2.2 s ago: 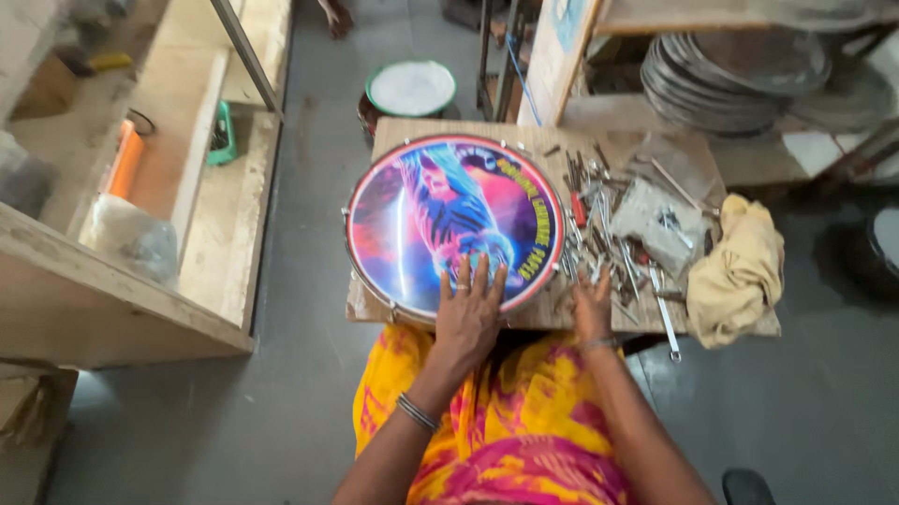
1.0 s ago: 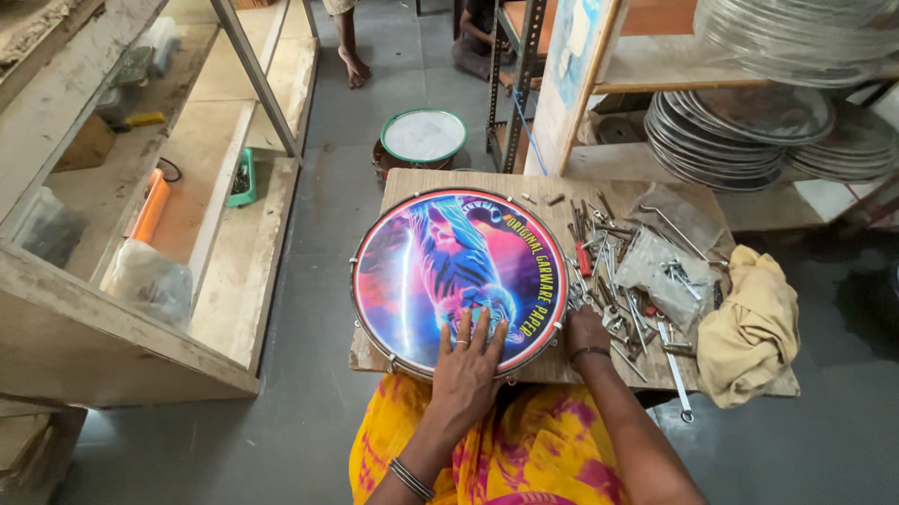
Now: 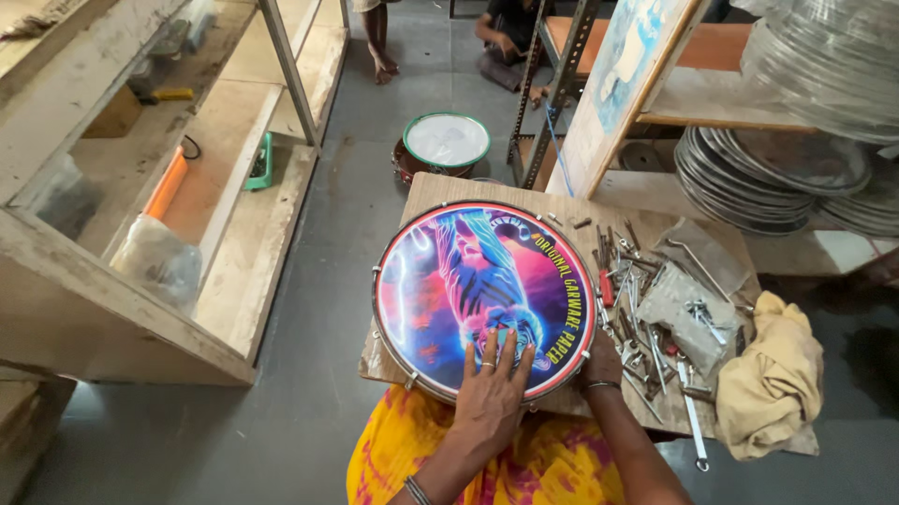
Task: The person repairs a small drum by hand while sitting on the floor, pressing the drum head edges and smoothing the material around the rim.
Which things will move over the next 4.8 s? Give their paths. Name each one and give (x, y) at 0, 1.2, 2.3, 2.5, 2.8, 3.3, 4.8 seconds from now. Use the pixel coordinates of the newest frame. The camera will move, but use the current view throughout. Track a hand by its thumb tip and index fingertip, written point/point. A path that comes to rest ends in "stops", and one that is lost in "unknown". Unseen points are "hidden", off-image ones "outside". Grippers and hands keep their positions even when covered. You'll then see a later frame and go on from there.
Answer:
metal tension bolt: hidden (588, 346) (591, 389) (565, 401) (556, 396) (535, 397) (541, 385)
left hand: (521, 401)/(529, 342) (518, 397)/(530, 342) (508, 407)/(511, 387) (509, 407)/(514, 385) (509, 406)/(514, 384) (533, 412)/(536, 387) (538, 390)/(533, 378)
right hand: (573, 350)/(581, 334) (585, 350)/(589, 340) (580, 401)/(583, 401) (556, 407)/(559, 404) (548, 403)/(554, 400) (537, 405)/(542, 399) (623, 346)/(621, 341)

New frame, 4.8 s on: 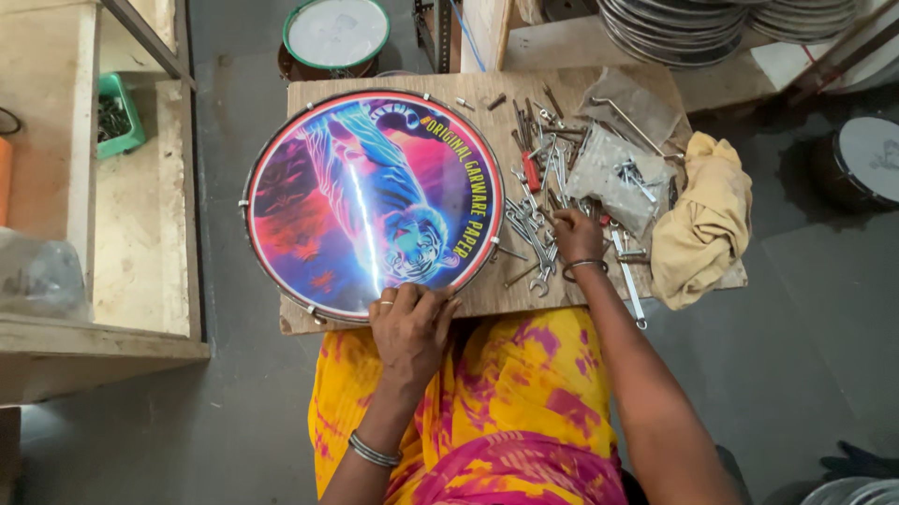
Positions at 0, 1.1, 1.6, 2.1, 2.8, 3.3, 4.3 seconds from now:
right hand: (559, 224)/(557, 219) (537, 228)/(533, 236) (475, 299)/(471, 295) (470, 302)/(465, 297) (472, 294)/(461, 306) (477, 299)/(468, 301) (474, 296)/(465, 314)

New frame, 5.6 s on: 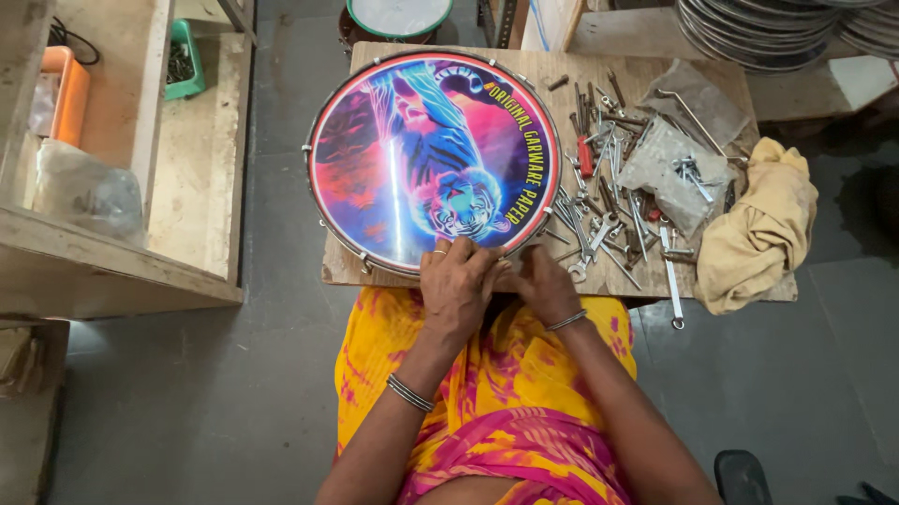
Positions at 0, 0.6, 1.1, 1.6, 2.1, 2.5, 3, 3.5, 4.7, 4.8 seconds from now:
right hand: (501, 279)/(524, 255) (523, 268)/(543, 258) (522, 268)/(518, 264) (515, 273)/(505, 280) (510, 275)/(506, 270) (510, 277)/(494, 275) (506, 266)/(501, 285) (513, 265)/(501, 285) (504, 276)/(501, 289) (504, 274)/(501, 287)

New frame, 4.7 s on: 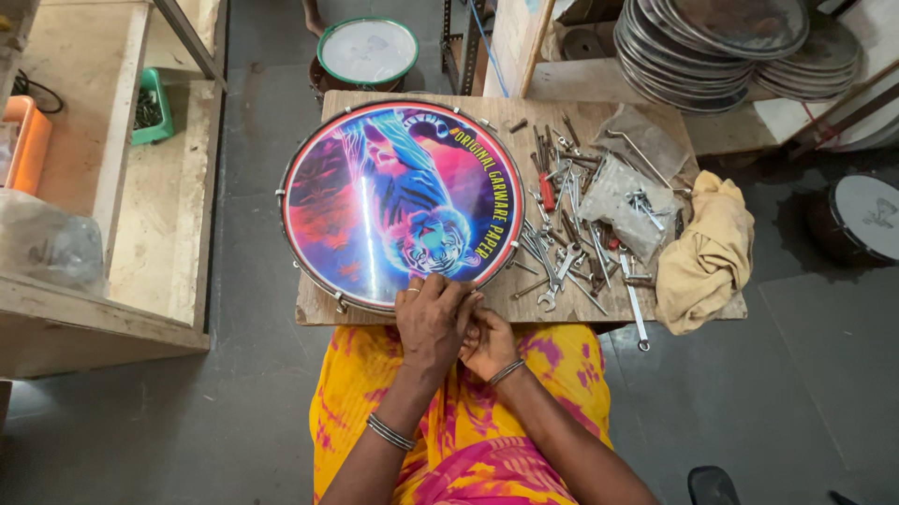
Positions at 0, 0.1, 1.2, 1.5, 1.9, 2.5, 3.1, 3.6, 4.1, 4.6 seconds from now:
small drum with neon tiger print: (403, 206) (403, 206) (400, 210) (405, 210) (419, 206) (415, 200) (419, 195) (420, 200) (418, 194) (414, 201)
metal tension bolt: (478, 295) (477, 295) (475, 297) (474, 298) (345, 292) stops
metal tension bolt: hidden hidden hidden hidden hidden hidden hidden hidden (516, 286) (475, 296)
left hand: (478, 295)/(470, 287) (478, 295)/(470, 286) (475, 298)/(468, 286) (475, 300)/(468, 290) (424, 312)/(422, 299) (463, 300)/(465, 268) (459, 297)/(463, 266) (460, 302)/(461, 271) stops
right hand: (480, 305)/(478, 318) (480, 304)/(477, 316) (478, 306)/(476, 313) (477, 304)/(476, 316) (497, 314)/(488, 318) (558, 241)/(557, 232) (560, 242)/(562, 236) (519, 268)/(520, 259) (520, 291)/(516, 286) (481, 303)/(482, 292)

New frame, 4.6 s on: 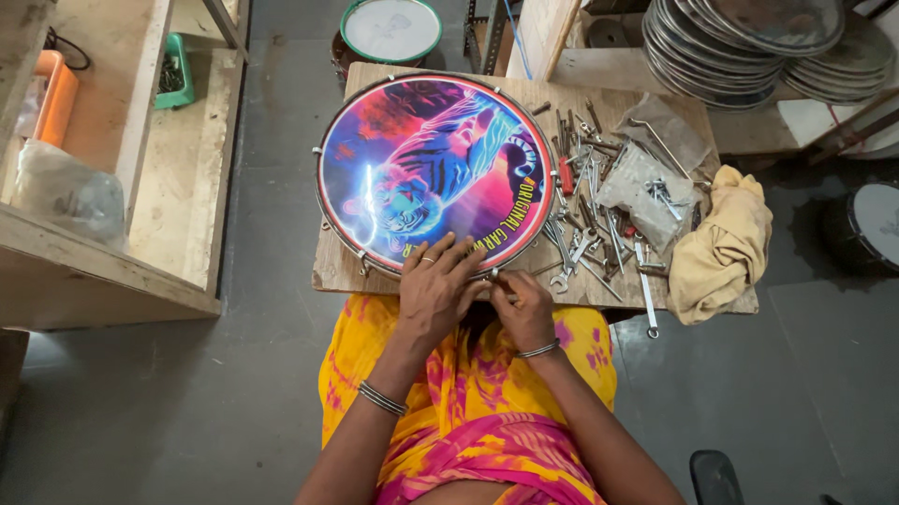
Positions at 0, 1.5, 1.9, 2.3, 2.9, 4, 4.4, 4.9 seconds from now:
left hand: (480, 282)/(482, 249) (491, 270)/(482, 264) (491, 270)/(482, 264) (491, 271)/(481, 265) (493, 270)/(483, 265) stops
right hand: (494, 284)/(496, 273) (582, 238)/(578, 234) (565, 246)/(558, 245) (565, 246)/(566, 240) (491, 292)/(485, 288) (492, 290)/(480, 299) (488, 284)/(483, 293) (490, 279)/(484, 297)

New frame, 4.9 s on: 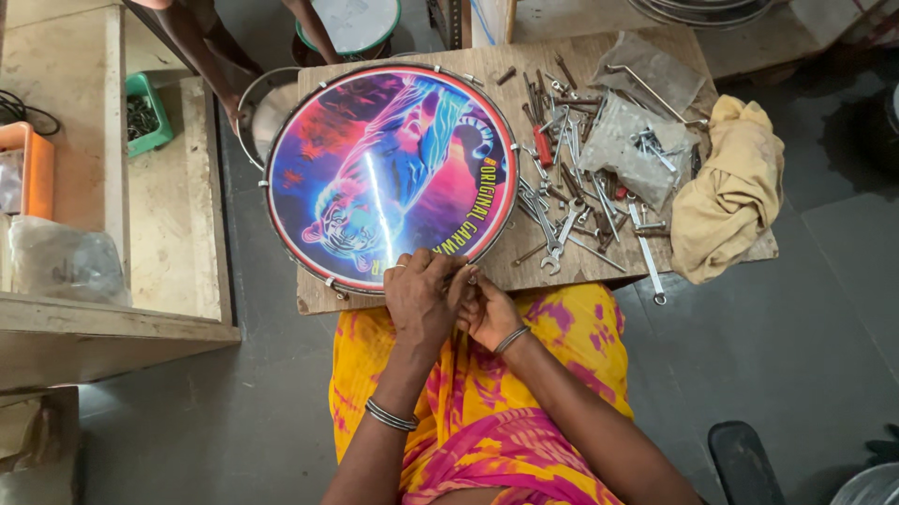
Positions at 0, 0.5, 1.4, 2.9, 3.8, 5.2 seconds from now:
right hand: (479, 268)/(474, 287) (485, 275)/(480, 293) (485, 267)/(506, 264) (475, 265)/(473, 287) (484, 272)/(474, 277) (476, 265)/(472, 292)

